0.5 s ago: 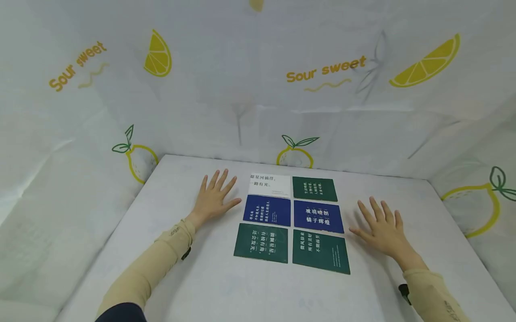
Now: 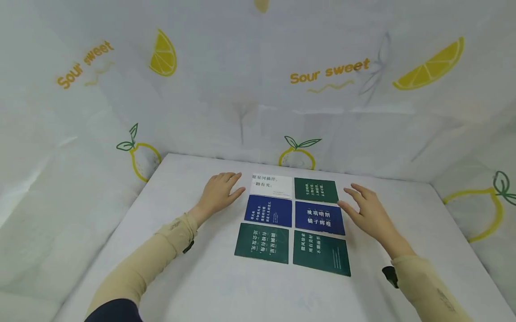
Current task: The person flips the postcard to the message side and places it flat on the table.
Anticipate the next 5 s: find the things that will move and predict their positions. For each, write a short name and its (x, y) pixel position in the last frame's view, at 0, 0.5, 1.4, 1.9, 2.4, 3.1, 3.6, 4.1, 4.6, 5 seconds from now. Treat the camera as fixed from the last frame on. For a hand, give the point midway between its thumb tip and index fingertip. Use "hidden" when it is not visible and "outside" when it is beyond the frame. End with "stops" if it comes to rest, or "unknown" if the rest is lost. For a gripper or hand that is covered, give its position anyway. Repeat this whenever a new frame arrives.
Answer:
white postcard with dark text: (272, 186) (272, 186) (271, 186) (268, 184) (271, 175) (274, 176) (272, 177) (272, 184) stops
left hand: (249, 182) (255, 176) (255, 175) (252, 174) (256, 168) (260, 170) (260, 175) (259, 183) (260, 188) (259, 187)
right hand: (349, 197) (301, 179) (296, 183) (296, 182) (300, 176) (301, 176) (298, 182) (297, 191) stops

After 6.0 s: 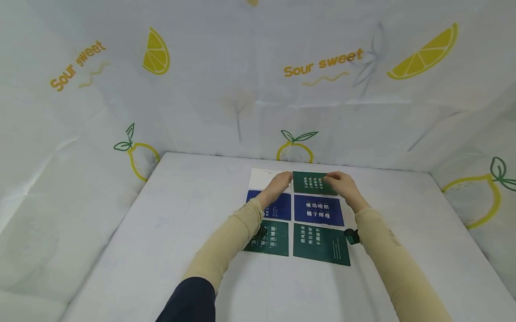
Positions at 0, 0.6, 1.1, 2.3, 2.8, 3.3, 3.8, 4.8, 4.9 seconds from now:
left hand: (299, 172) (302, 174) (299, 174) (300, 175) (300, 181) (304, 189) (303, 189) (274, 178) (269, 179)
right hand: (332, 176) (343, 181) (345, 183) (340, 180) (340, 183) (339, 189) (340, 189) (315, 183) (310, 186)

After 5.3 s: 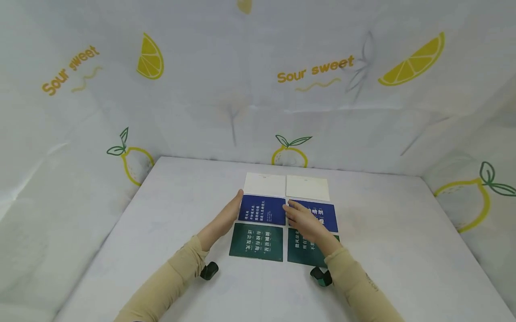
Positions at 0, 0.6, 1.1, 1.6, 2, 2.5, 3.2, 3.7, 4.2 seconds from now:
blue postcard with small text: (262, 210) (262, 209) (259, 206) (263, 203) (264, 201) (263, 196) (261, 208) stops
left hand: (248, 190) (243, 193) (239, 193) (247, 202) (247, 197) (246, 194) (251, 208) stops
right hand: (293, 204) (295, 207) (294, 207) (294, 205) (295, 200) (296, 200) (287, 213) stops

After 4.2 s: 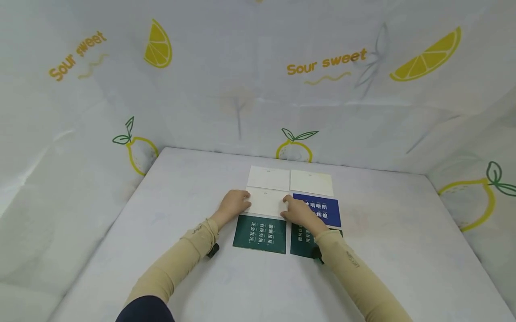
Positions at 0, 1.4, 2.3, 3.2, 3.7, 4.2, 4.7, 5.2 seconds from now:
left hand: (255, 200) (310, 198) (312, 198) (301, 200) (298, 198) (300, 194) (300, 191) (307, 210)
right hand: (288, 208) (346, 206) (347, 212) (349, 210) (348, 211) (352, 207) (351, 205) (344, 211)

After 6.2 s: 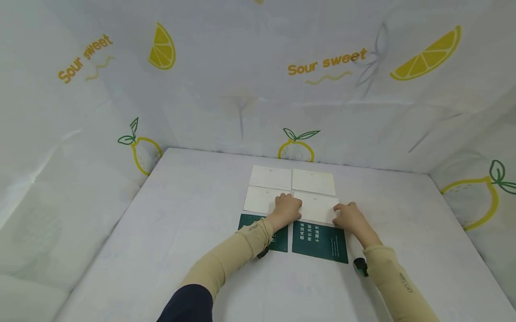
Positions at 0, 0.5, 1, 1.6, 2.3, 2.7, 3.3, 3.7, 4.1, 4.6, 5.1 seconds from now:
green postcard with white back: (264, 233) (264, 233) (264, 233) (264, 233) (265, 232) (268, 227) (273, 217) (273, 212) (271, 213) (269, 219) (263, 232)
left hand: (307, 211) (310, 202) (293, 203) (261, 219) (251, 219) (248, 225) (252, 216) (252, 210) (250, 210) (253, 218) (251, 228)
right hand: (342, 217) (340, 211) (319, 214) (294, 233) (295, 233) (300, 230) (305, 217) (306, 214) (306, 213) (297, 222) (291, 236)

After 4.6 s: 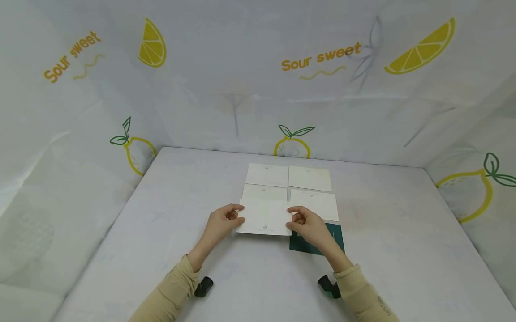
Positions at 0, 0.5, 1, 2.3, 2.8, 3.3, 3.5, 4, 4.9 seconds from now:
green postcard with white back: (265, 217) (260, 230) stops
green postcard with white back: (317, 237) (317, 237) (317, 237) (317, 237) (317, 237) (315, 239) (316, 240) (317, 234) (317, 220)
left hand: (249, 216) (248, 226) (248, 225) (272, 220) (301, 232) (304, 237) (305, 237) (300, 228) (297, 216)
right hand: (293, 219) (288, 234) (285, 232) (299, 220) (331, 226) (343, 232) (345, 232) (349, 234) (353, 222)

